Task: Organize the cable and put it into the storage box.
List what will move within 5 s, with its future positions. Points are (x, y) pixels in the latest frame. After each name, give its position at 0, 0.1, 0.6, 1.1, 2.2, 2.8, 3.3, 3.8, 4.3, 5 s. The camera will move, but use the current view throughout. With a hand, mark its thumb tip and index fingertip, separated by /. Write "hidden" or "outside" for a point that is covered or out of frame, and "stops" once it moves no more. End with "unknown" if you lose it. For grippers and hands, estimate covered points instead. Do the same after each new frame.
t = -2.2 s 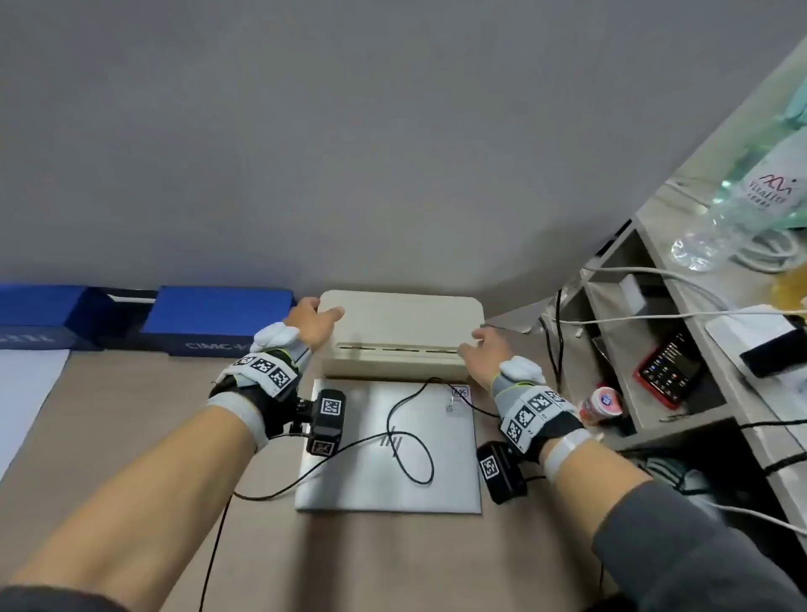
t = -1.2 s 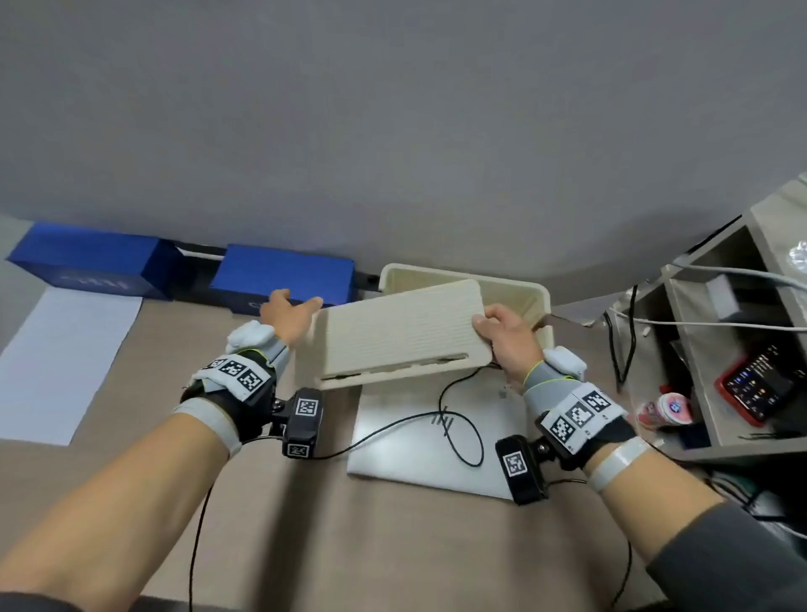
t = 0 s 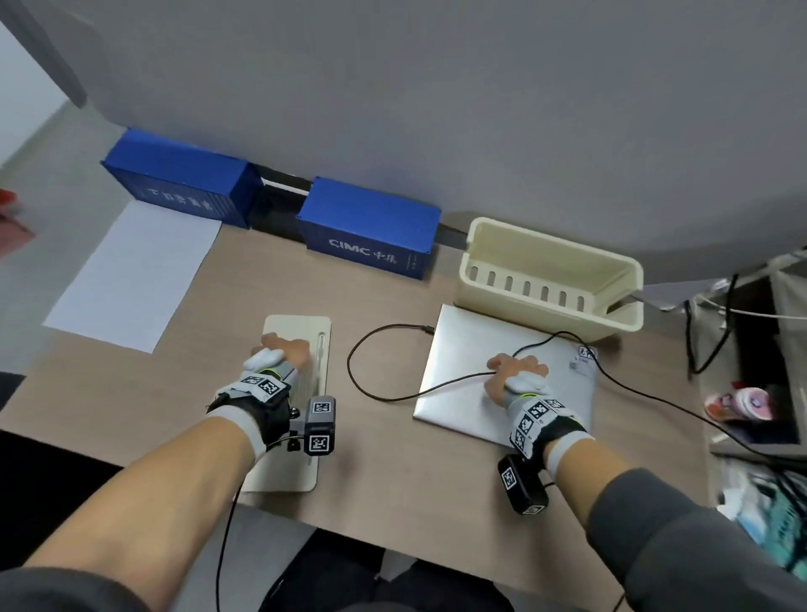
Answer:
cream plastic storage box lid: (290, 401) (292, 398) (302, 423) stops
thin black cable: (492, 371) (496, 374) (532, 327) (584, 271) (614, 243) (567, 253) (578, 261) (603, 259) (583, 204) (556, 270)
left hand: (305, 344)/(278, 343) (336, 332)/(315, 327) (521, 325)/(525, 335) (532, 265)/(541, 278) (542, 237)/(556, 240) (558, 236)/(572, 244) (559, 248)/(564, 242) (606, 257)/(592, 279) (584, 181)/(595, 191) (554, 264)/(539, 274)
right hand: (497, 381)/(491, 367) (500, 386)/(492, 376) (525, 331)/(535, 329) (613, 309)/(601, 328) (628, 248)/(610, 254) (567, 296)/(572, 316) (606, 284)/(605, 305) (574, 275)/(572, 293) (608, 295)/(610, 302) (579, 287)/(573, 290)

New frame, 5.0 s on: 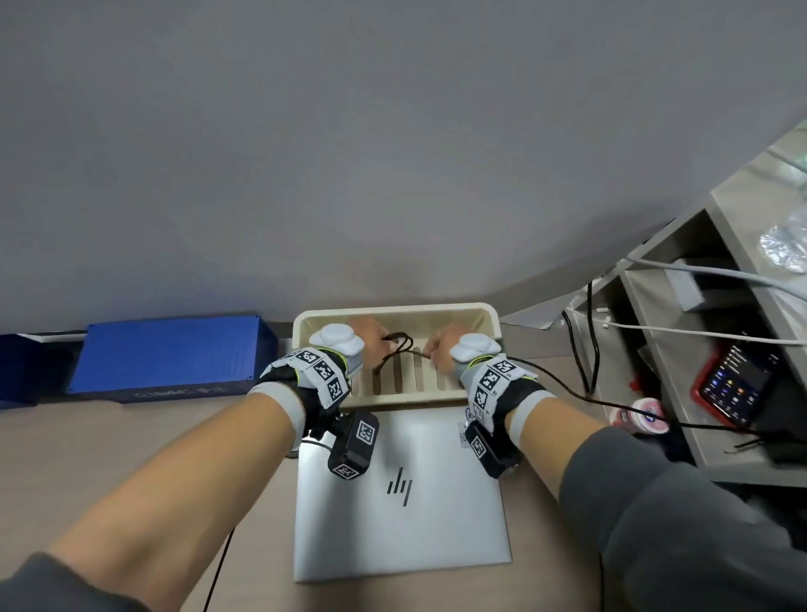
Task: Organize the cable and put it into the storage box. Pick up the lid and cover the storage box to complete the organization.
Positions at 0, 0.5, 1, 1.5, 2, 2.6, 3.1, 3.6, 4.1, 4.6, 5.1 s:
cream plastic storage box lid: outside outside outside outside outside outside outside outside outside (149, 607) (254, 427)
thin black cable: (401, 344) (408, 358) (411, 355) (409, 364) (399, 366) (430, 355) (431, 359) (424, 359) stops
left hand: (396, 340)/(386, 352) (377, 355)/(384, 341) (301, 406)/(288, 413) (299, 348)/(315, 343) (309, 342)/(308, 353) (431, 382)/(418, 381) (399, 349)/(384, 353) (210, 450)/(226, 462) outside outside (103, 492)/(114, 482)
right hand: (433, 353)/(432, 353) (422, 350)/(429, 355) (435, 358)/(437, 374) (428, 367)/(443, 372) (424, 371)/(428, 367) (531, 355)/(529, 344) (532, 363)/(529, 352) (316, 456)/(314, 472) (109, 580)/(131, 511) (149, 530)/(174, 491) (341, 388)/(341, 406)

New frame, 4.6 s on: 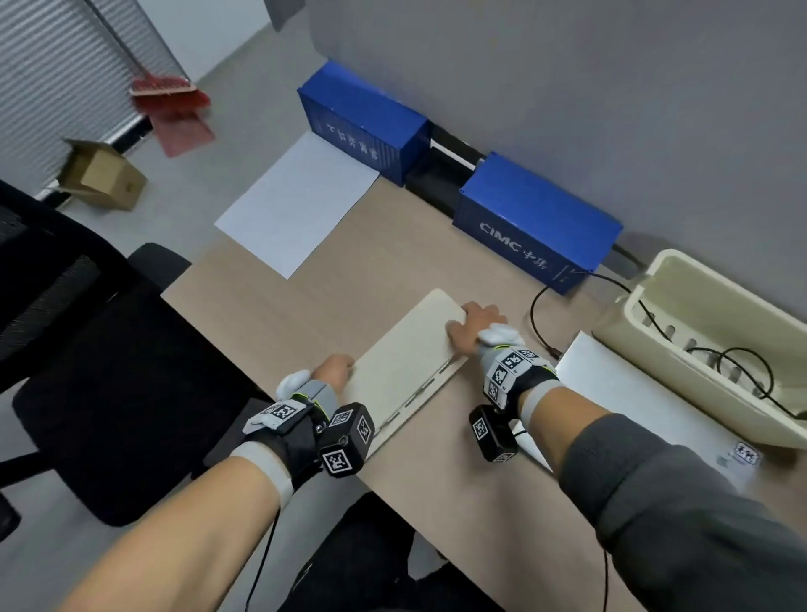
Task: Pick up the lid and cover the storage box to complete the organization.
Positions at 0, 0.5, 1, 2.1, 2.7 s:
cream plastic storage box lid: (397, 366) (621, 317) outside outside outside
left hand: (359, 365)/(363, 376) (497, 273)/(485, 272) (695, 285)/(695, 268) (667, 292)/(650, 279) (648, 288)/(648, 278)
right hand: (451, 320)/(465, 308) (705, 336)/(684, 350) outside outside outside

